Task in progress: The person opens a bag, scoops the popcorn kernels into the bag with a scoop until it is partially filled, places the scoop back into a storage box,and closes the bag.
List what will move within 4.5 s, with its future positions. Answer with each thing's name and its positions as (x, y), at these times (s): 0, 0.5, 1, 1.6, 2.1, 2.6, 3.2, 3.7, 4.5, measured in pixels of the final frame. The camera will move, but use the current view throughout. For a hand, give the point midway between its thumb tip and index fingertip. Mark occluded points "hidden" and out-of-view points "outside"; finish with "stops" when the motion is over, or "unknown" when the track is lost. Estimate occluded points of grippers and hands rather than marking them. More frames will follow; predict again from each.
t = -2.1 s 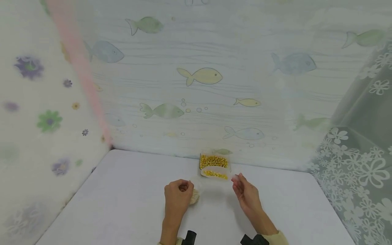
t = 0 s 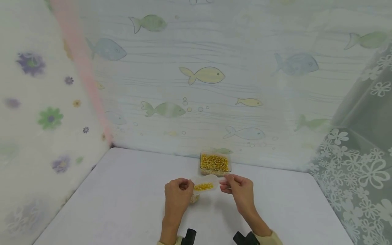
translucent white plastic scoop: (206, 184) (205, 184) (206, 185) (219, 176) (230, 164) (226, 164) (222, 163) stops
right hand: (224, 174) (221, 174) (222, 178) (239, 172) (247, 164) (240, 161) (232, 160) (236, 164) (236, 164)

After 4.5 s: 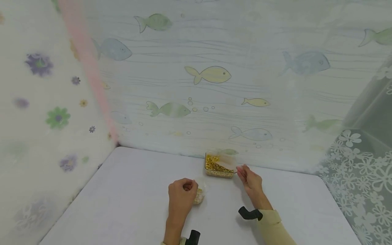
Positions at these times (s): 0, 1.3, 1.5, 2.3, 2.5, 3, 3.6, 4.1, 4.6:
translucent white plastic scoop: (227, 163) (222, 172) (221, 179) (217, 185) (216, 185) (213, 184) (214, 185) (225, 173) (235, 166)
right hand: (241, 165) (241, 174) (239, 178) (232, 180) (232, 179) (228, 176) (227, 179) (245, 168) (245, 162)

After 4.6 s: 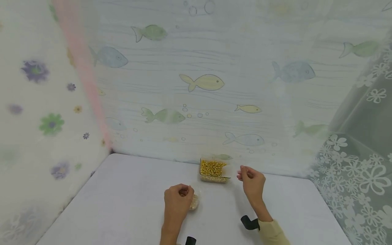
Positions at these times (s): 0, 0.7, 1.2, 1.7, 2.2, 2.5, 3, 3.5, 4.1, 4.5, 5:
translucent white plastic scoop: (230, 170) (223, 170) (222, 170) (220, 170) (222, 167) (221, 168) (218, 175) (214, 181) (210, 185) (210, 187) (219, 178)
right hand: (239, 166) (235, 167) (235, 169) (233, 169) (236, 171) (237, 170) (237, 174) (232, 176) (228, 178) (228, 180) (239, 176)

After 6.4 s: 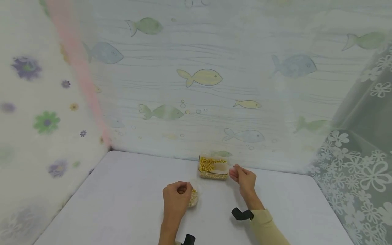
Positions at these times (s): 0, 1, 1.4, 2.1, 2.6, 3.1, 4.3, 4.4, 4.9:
translucent white plastic scoop: (221, 167) (222, 165) (220, 167) (209, 183) (206, 183) (204, 184) (222, 167) stops
right hand: (233, 166) (237, 167) (238, 170) (226, 178) (224, 174) (220, 175) (233, 163) (231, 162) (233, 166)

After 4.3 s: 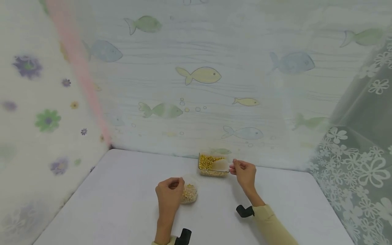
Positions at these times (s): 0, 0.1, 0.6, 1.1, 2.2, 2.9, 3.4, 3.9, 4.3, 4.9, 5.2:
translucent white plastic scoop: (221, 165) (220, 165) (220, 165) (220, 165) (217, 167) (211, 179) (207, 180) (202, 181) (201, 182) (210, 172) (220, 162)
right hand: (232, 160) (230, 160) (233, 163) (233, 164) (234, 168) (228, 174) (224, 172) (216, 170) (213, 172) (228, 164) (240, 157)

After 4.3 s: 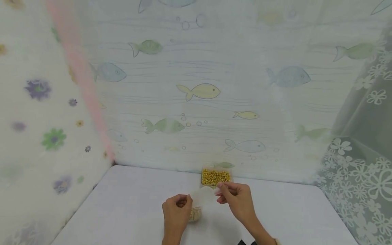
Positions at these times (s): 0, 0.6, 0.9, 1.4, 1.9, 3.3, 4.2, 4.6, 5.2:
translucent white plastic scoop: (204, 196) (213, 186) (223, 176) (226, 176) (217, 179) (221, 176) (210, 193) (205, 194) (202, 197)
right hand: (216, 185) (231, 177) (243, 169) (240, 171) (230, 176) (238, 179) (226, 186) (220, 184) (215, 185)

